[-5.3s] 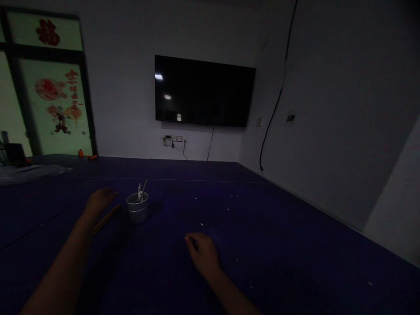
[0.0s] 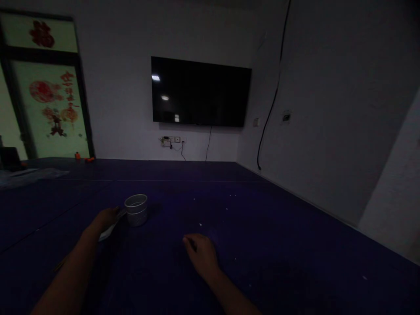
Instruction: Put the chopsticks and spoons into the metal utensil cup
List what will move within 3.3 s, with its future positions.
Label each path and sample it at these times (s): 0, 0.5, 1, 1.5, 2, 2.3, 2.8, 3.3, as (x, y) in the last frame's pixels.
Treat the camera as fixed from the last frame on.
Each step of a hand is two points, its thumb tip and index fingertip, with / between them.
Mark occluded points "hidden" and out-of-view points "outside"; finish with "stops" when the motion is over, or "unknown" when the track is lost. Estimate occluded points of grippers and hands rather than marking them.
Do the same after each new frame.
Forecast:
bunch of white and metal spoons: (112, 225) (109, 228) (106, 231) stops
right hand: (185, 239)/(181, 239) (185, 238)/(181, 239) (185, 240)/(181, 240) (191, 233)/(190, 239) (187, 235)/(194, 249) (182, 241)/(188, 254) stops

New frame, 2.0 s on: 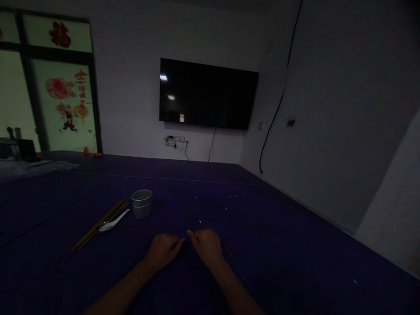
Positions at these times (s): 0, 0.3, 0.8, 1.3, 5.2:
bundle of wooden chopsticks: (99, 225) (99, 225) (99, 225) (99, 225) (134, 197)
left hand: (184, 239)/(177, 252) (184, 244)/(179, 254) (181, 246)/(182, 249) (176, 237)/(175, 241) (137, 204)/(135, 201)
right hand: (188, 230)/(194, 244) (183, 235)/(188, 248) (182, 238)/(187, 248) (182, 238)/(188, 249) (184, 235)/(182, 238)

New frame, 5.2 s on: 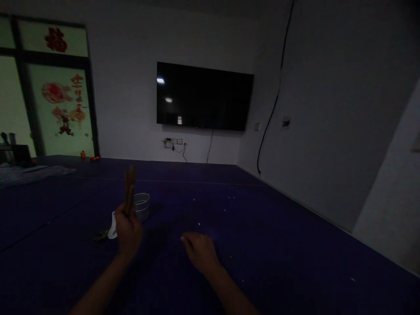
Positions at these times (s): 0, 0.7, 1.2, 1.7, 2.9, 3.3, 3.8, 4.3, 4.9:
bundle of wooden chopsticks: (129, 201) (179, 245) (180, 245) (180, 248) (179, 251) (179, 251) (178, 251) (178, 250) (178, 247)
left hand: (133, 208)/(131, 205) (183, 239)/(185, 243) (183, 236)/(186, 238) (182, 240)/(187, 239) (164, 243)/(168, 237) (173, 251)/(177, 243) (176, 244)/(175, 243) (174, 247)/(175, 248) (173, 243)/(174, 247)
right hand: (182, 238)/(180, 241) (181, 238)/(176, 247) (182, 243)/(177, 246) (181, 248)/(174, 245) unknown

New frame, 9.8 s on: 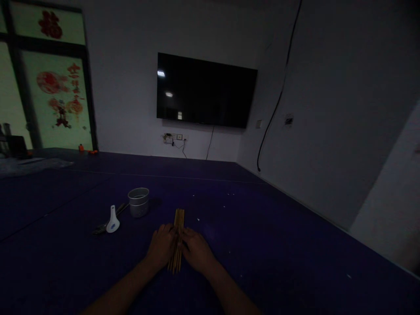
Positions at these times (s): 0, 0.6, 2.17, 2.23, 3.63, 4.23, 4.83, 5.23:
left hand: (175, 236)/(179, 232) (175, 234)/(177, 234) (178, 240)/(179, 239) (178, 240)/(178, 239) (173, 236)/(172, 239) (173, 234)/(174, 233) stops

